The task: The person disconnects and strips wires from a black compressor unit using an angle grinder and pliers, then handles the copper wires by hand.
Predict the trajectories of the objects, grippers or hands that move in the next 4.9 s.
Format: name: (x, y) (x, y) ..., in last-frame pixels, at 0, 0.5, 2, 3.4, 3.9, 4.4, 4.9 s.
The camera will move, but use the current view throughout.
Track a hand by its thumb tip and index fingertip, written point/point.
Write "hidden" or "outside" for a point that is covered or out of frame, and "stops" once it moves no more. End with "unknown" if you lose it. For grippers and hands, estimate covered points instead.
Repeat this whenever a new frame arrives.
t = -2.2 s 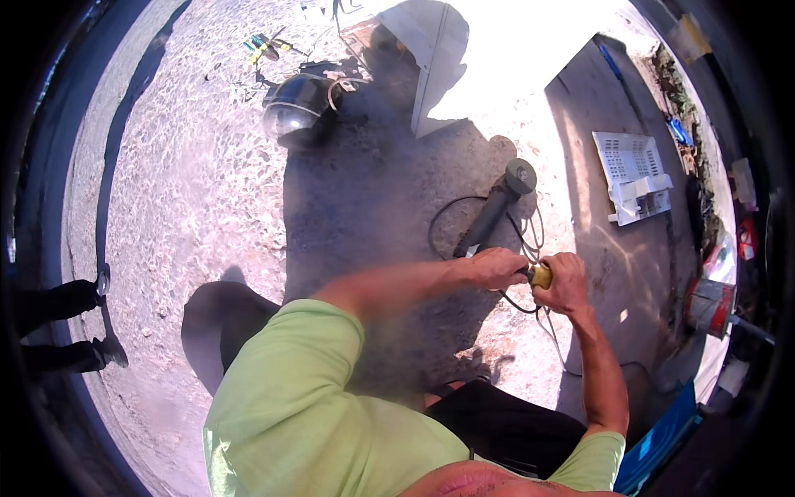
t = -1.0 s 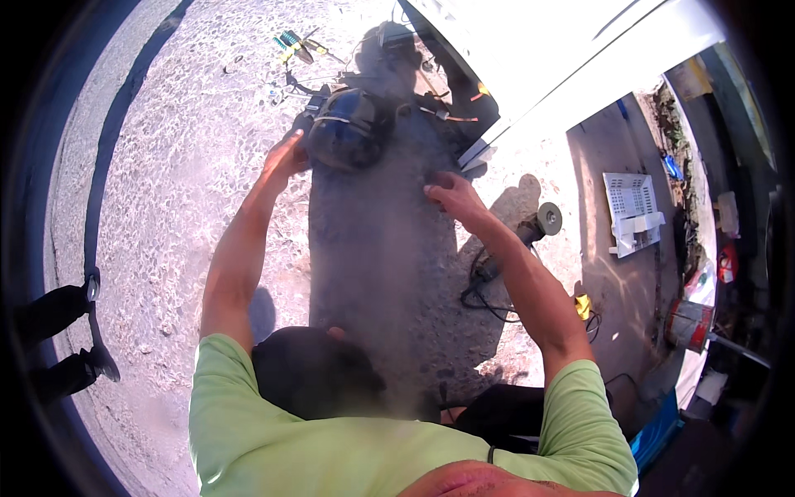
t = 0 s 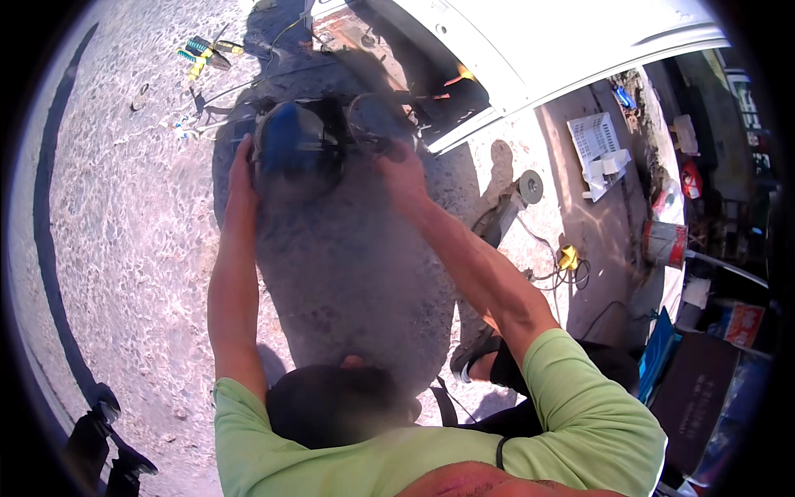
black compressor: (299, 148) (305, 157) (300, 259) (387, 186) (394, 183) (397, 178) (381, 190)
left hand: (248, 135)/(266, 133) (244, 145)/(258, 140) (261, 208)/(270, 225) (384, 148)/(349, 149) (369, 146)/(334, 118) (389, 180)/(356, 142) (343, 206)/(314, 186)
right hand: (376, 158)/(386, 139) (381, 169)/(383, 149) (383, 311)/(379, 316) (433, 249)/(422, 258) (441, 256)/(437, 272) (424, 153)/(426, 134) (376, 160)/(378, 123)

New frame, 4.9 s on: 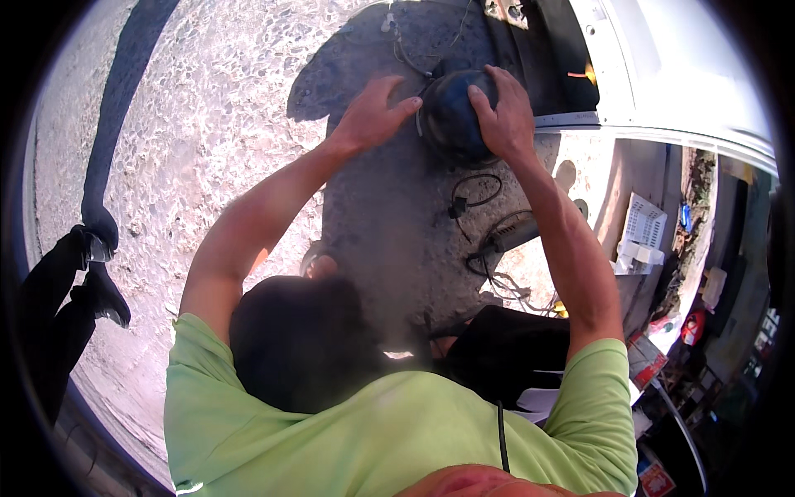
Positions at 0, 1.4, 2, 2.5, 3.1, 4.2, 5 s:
left hand: (421, 110)/(403, 83) (451, 150)/(453, 87) unknown
right hand: (474, 92)/(493, 68) (484, 83)/(497, 69) (484, 85)/(498, 70) (484, 85)/(497, 70) (482, 85)/(496, 70) (485, 85)/(497, 70) (490, 86)/(496, 71)

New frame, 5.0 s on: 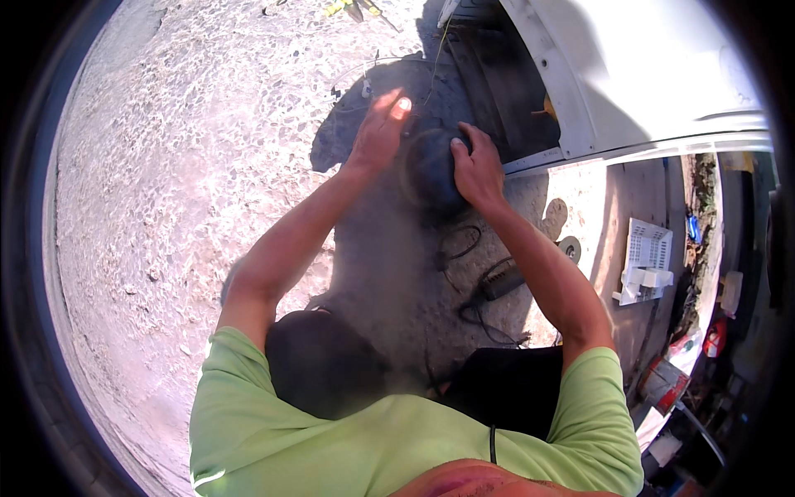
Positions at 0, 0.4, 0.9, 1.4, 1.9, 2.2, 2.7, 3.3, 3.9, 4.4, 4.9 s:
left hand: (410, 108)/(402, 95) (428, 132)/(416, 113) (436, 153)/(424, 123) (428, 153)/(415, 125) (370, 105)/(366, 95) (431, 155)/(422, 130) (407, 192)/(400, 161) (406, 232)/(394, 177) (405, 219)/(396, 168) (417, 217)/(410, 154) (421, 220)/(425, 163)

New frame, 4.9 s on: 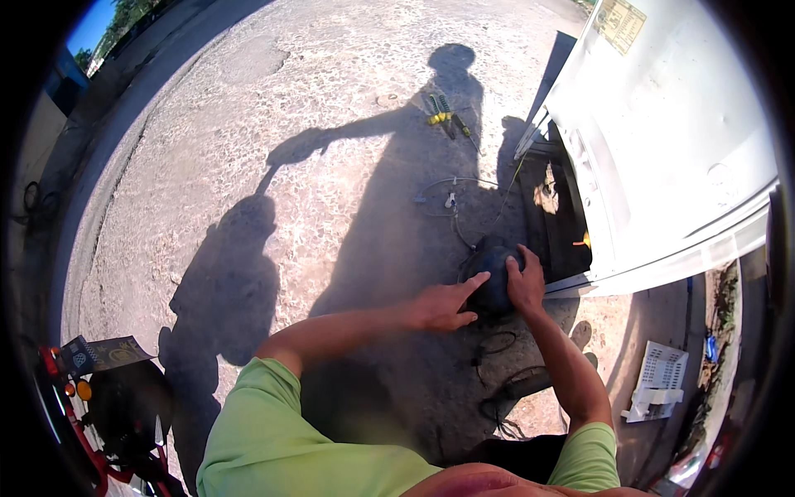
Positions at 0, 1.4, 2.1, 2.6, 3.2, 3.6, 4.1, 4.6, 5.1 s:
left hand: (471, 317)/(484, 271) (471, 327)/(486, 283) (447, 312)/(446, 273) (457, 321)/(454, 282) (456, 307)/(454, 275) (461, 304)/(459, 269) (457, 302)/(459, 269) (449, 289)/(446, 256) (454, 306)/(454, 268)
right hand: (512, 259)/(522, 246) (511, 261)/(522, 247) (518, 254)/(525, 247) (524, 254)/(526, 253) stops

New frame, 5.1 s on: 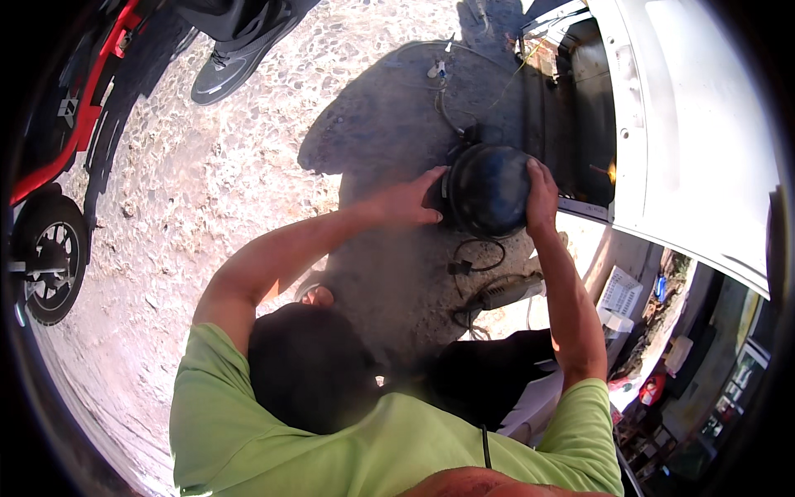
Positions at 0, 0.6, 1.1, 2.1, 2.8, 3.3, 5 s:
black compressor: (487, 190) (486, 189) (487, 188) (487, 185) (474, 171) (497, 185) (491, 202)
left hand: (437, 205)/(437, 155) (440, 204)/(436, 152) (433, 231)/(439, 179) (434, 223)/(446, 170) (543, 196)/(566, 146) (513, 199)/(530, 157) (498, 212)/(529, 183)
right hand: (533, 161)/(527, 156) (531, 161)/(527, 156) (529, 161)/(525, 157) (524, 160)/(523, 156) (519, 155)/(507, 150) (522, 175)/(518, 167) (499, 219)/(495, 209)

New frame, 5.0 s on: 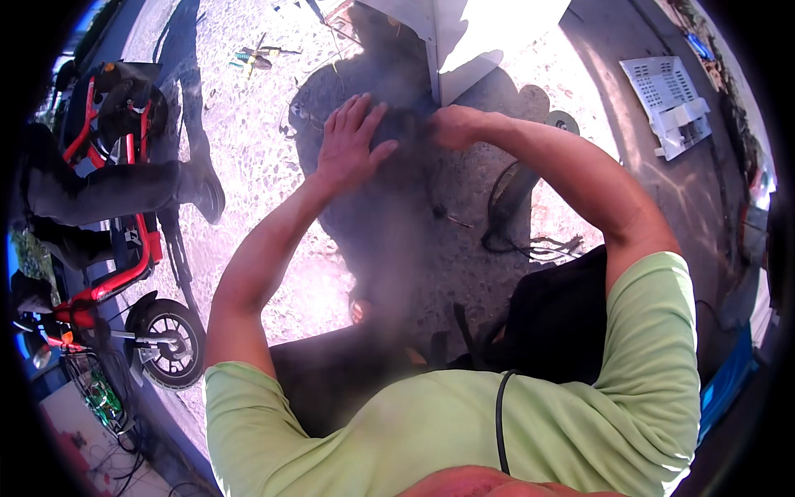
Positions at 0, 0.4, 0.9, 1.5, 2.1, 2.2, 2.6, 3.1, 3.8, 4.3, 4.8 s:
black compressor: (400, 139) (398, 136) (406, 134) (370, 129) (383, 137) (384, 136) (380, 136) (370, 141) (380, 139) (396, 151) (393, 146)
green and yellow pliers: (252, 58) (252, 58) (252, 58) (252, 58) (252, 58) (252, 58) (252, 58) (252, 58) (252, 58) (245, 62) (258, 95)
left hand: (392, 143)/(382, 103) (383, 127)/(368, 93) (400, 134)/(382, 96) (308, 84)/(305, 85) (365, 133)/(349, 105) (365, 134)/(349, 104) (361, 132)/(349, 104) (263, 174)/(260, 162) (262, 100)/(252, 94) (250, 74)/(254, 63) (262, 102)/(261, 98)
right hand: (437, 140)/(436, 135) (438, 141)/(438, 135) (441, 143)/(437, 137) (373, 104)/(375, 79) (375, 116)/(372, 89) (375, 115)/(371, 88) (375, 117)/(372, 88) (362, 118)/(363, 93) (374, 115)/(372, 88) (368, 107)/(381, 96) (347, 99)/(354, 88)

